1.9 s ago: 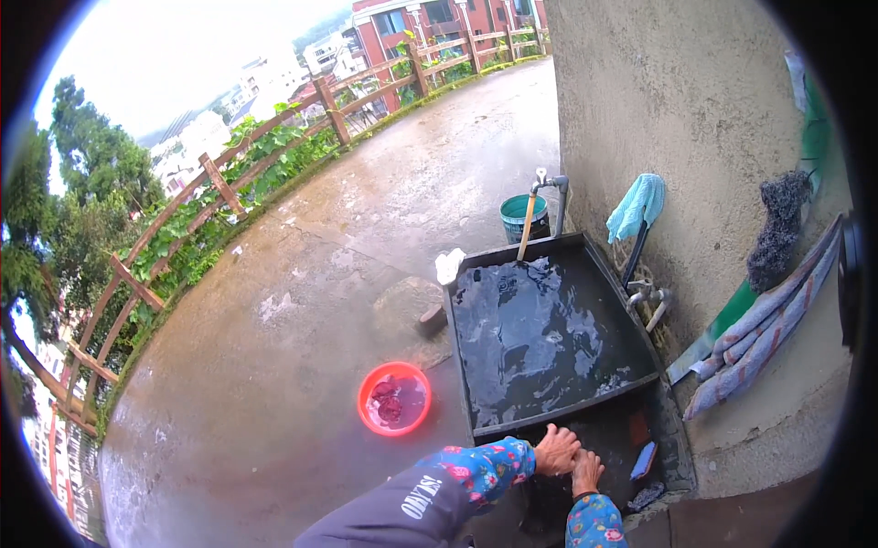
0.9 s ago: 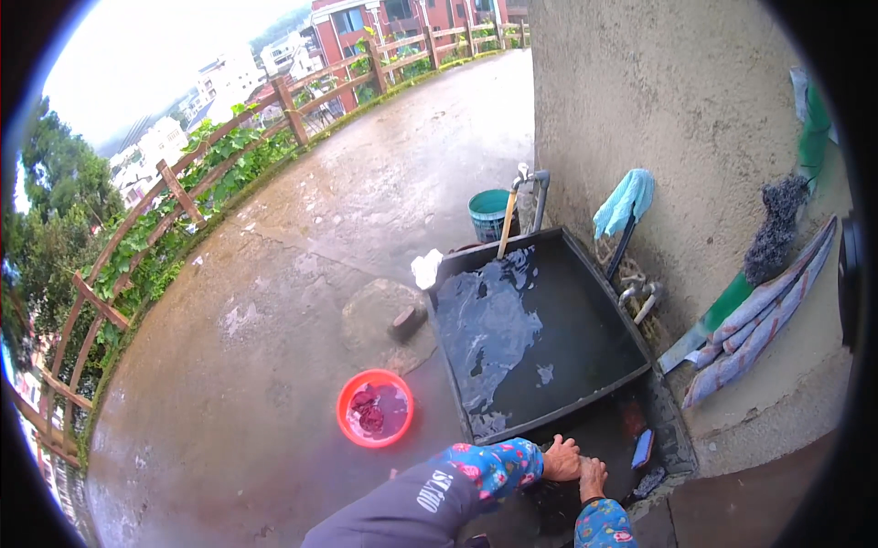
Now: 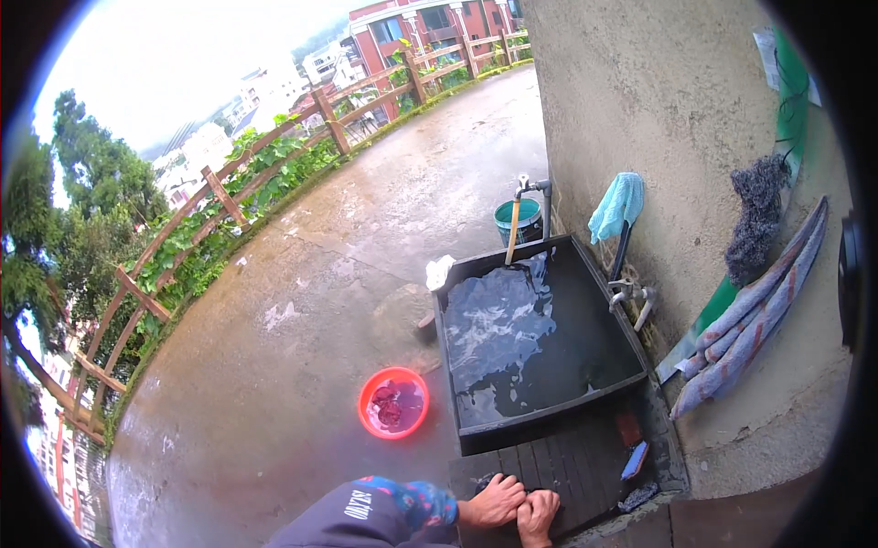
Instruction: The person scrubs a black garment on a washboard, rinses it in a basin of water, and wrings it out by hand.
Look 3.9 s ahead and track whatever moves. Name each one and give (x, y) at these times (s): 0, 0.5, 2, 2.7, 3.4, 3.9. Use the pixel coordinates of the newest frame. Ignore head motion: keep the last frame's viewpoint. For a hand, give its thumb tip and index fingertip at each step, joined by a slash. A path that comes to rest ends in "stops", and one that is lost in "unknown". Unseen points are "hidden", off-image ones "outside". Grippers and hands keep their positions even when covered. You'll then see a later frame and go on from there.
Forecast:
black garment: (510, 501) (515, 503) (519, 505) (538, 487) (539, 493) (539, 495)
left hand: (518, 509)/(517, 501) (518, 509)/(517, 500) (522, 507)/(524, 494) (554, 468)/(552, 464) (550, 473)/(541, 472) (548, 472)/(543, 470)
right hand: (521, 500)/(527, 500) (523, 502)/(527, 501) (525, 502)/(531, 495) (558, 463)/(557, 467) (554, 472)/(551, 474) (553, 472)/(552, 472)

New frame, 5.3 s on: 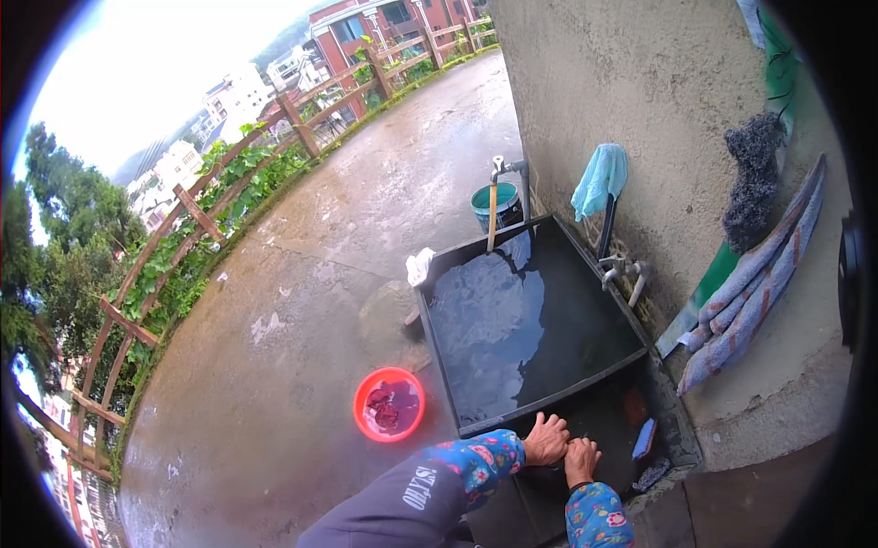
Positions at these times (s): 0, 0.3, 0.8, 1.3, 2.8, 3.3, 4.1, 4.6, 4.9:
black garment: (554, 470) (533, 494) (538, 499) (538, 502) (541, 484) (542, 489) (557, 474) (553, 482) (535, 494)
left hand: (565, 443)/(560, 440) (528, 506)/(532, 492) (534, 504)/(537, 491) (546, 492)/(549, 480) (547, 477)/(549, 464) (547, 473)/(546, 466) (566, 452)/(561, 450) (560, 459)/(560, 456) (535, 490)/(543, 478)
right hand: (572, 442)/(569, 446) (537, 501)/(543, 492) (541, 497)/(547, 491) (547, 491)/(555, 481) (552, 474)/(557, 465) (554, 474)/(557, 467) (572, 455)/(573, 454) (566, 460)/(565, 461) (541, 491)/(548, 479)

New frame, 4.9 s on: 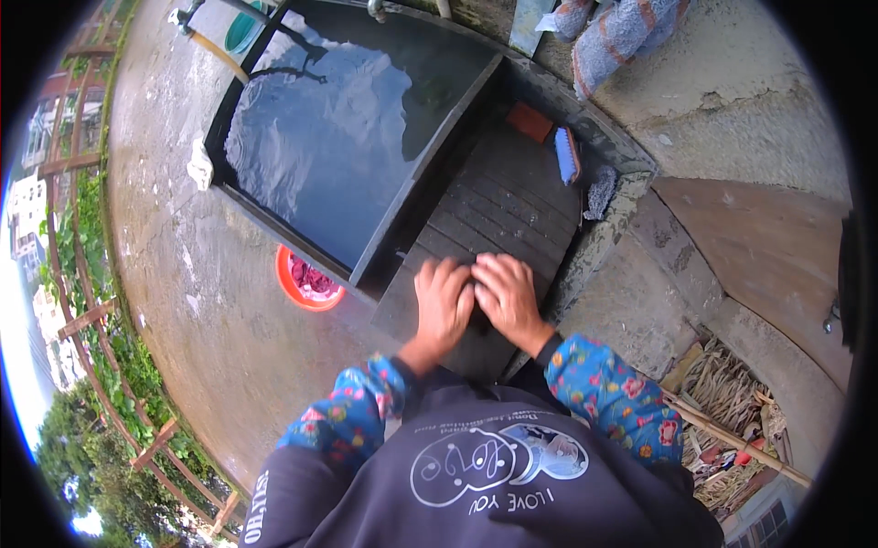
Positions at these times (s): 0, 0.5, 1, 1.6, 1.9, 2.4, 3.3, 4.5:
black garment: (475, 295) (475, 289) (477, 284) (474, 294) (474, 281) (478, 269) (489, 239) (481, 287)
left hand: (472, 290)/(470, 271) (471, 275)/(467, 256) (469, 264)/(465, 251) (477, 314)/(465, 290) (478, 307)/(474, 293) (479, 279)/(477, 268) (469, 216)/(458, 213) (363, 308)/(345, 291)
right hand: (478, 288)/(477, 268) (476, 276)/(477, 254) (478, 259)/(477, 245) (481, 308)/(478, 286) (484, 298)/(480, 288) (488, 263)/(483, 263) (484, 196)/(485, 201) (583, 224)/(565, 226)

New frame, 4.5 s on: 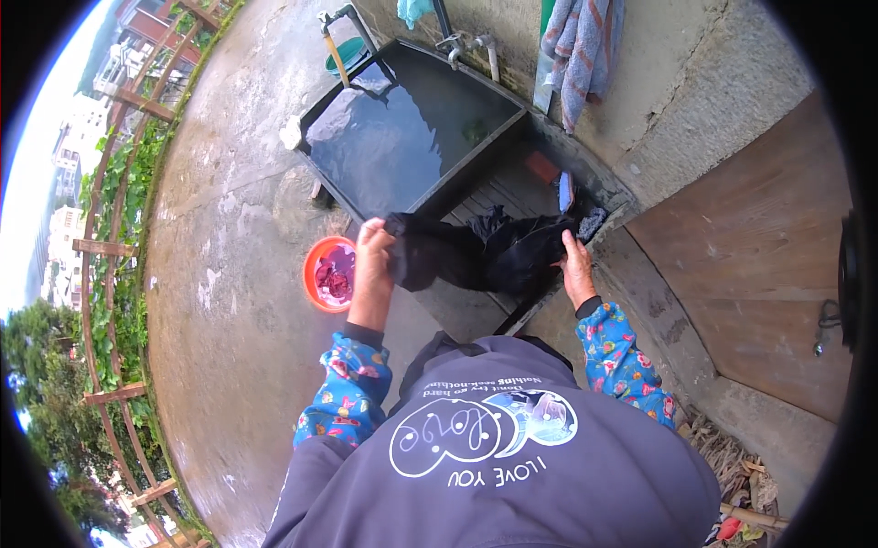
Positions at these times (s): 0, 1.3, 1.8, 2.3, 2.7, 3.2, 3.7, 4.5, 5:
black garment: (480, 255) (400, 138) (400, 145) (411, 144) (411, 143) (408, 149) (398, 148) (395, 128) (342, 67)
left hand: (390, 236)/(382, 219) (419, 175)/(414, 151) (413, 169)/(409, 174) (404, 183)/(395, 173) (411, 185)/(399, 170) (397, 168)/(398, 172) (368, 184)/(364, 183) (394, 187)/(393, 184) (233, 47)/(241, 51)
right hand: (566, 229)/(554, 236) (441, 167)/(449, 162) (436, 137)/(435, 138) (459, 125)/(471, 133) (463, 143)/(464, 132) (438, 169)/(455, 169) (448, 124)/(453, 126) (460, 157)/(460, 150) outside

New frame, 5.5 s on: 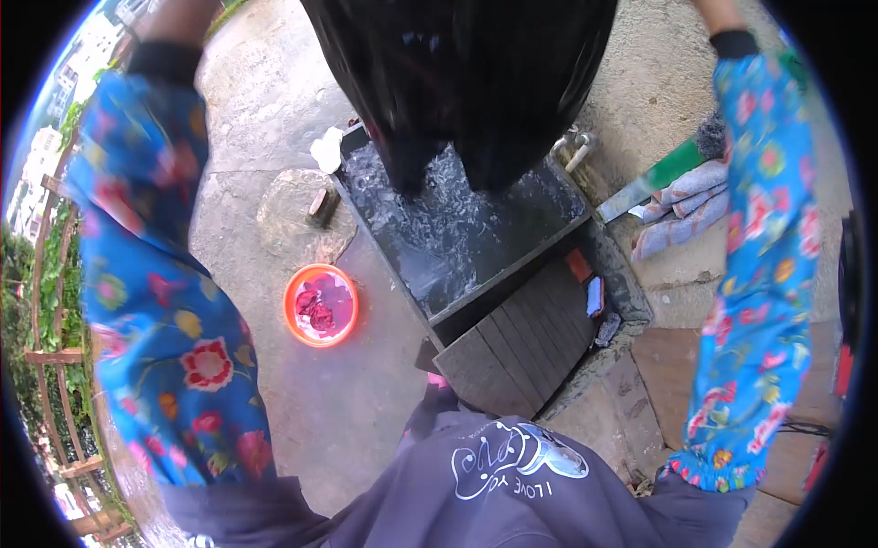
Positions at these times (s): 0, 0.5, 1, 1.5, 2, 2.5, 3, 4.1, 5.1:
black garment: (460, 75) (443, 195) (451, 199) (468, 193) (601, 189) (630, 287) (587, 319) (519, 346) (517, 354)
left hand: outside (399, 220)/(397, 202) (431, 233)/(425, 225) (446, 180)/(443, 176) (478, 272)/(463, 192) (617, 216)/(620, 203) (658, 327)/(677, 309) (538, 314)/(533, 307) (527, 319)/(518, 314)

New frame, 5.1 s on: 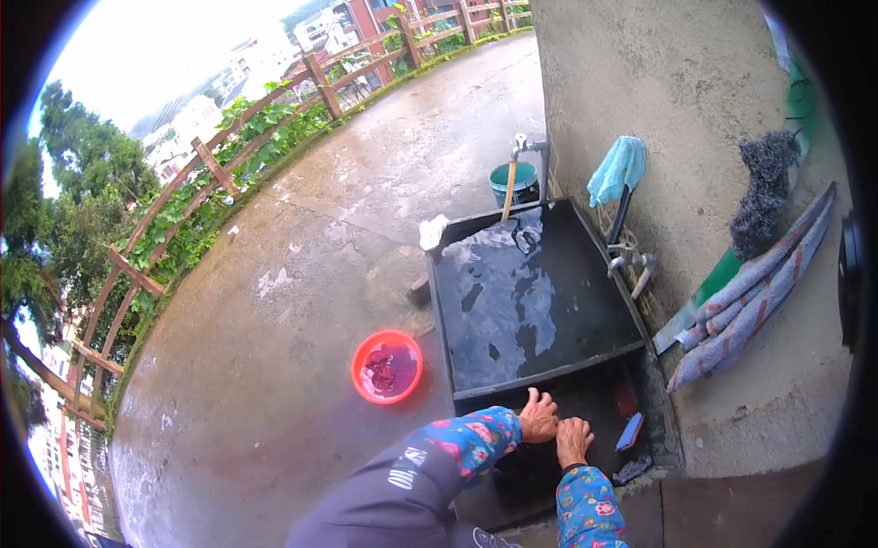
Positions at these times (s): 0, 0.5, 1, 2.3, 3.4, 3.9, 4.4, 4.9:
black garment: (532, 463) (530, 459) (525, 468) (519, 472) (519, 478) (525, 464) stops
left hand: (554, 430)/(548, 424) (552, 423)/(547, 418) (553, 423)/(548, 420) (513, 480)/(521, 468) (526, 466)/(527, 458) (514, 477)/(521, 465) (517, 467)/(523, 456) (511, 475)/(520, 462)
right hand: (559, 427)/(560, 428) (556, 419)/(560, 418) (558, 420)/(561, 419) (524, 473)/(529, 465) (533, 462)/(535, 459) (523, 473)/(526, 467) (522, 467)/(529, 457) (517, 475)/(525, 465)

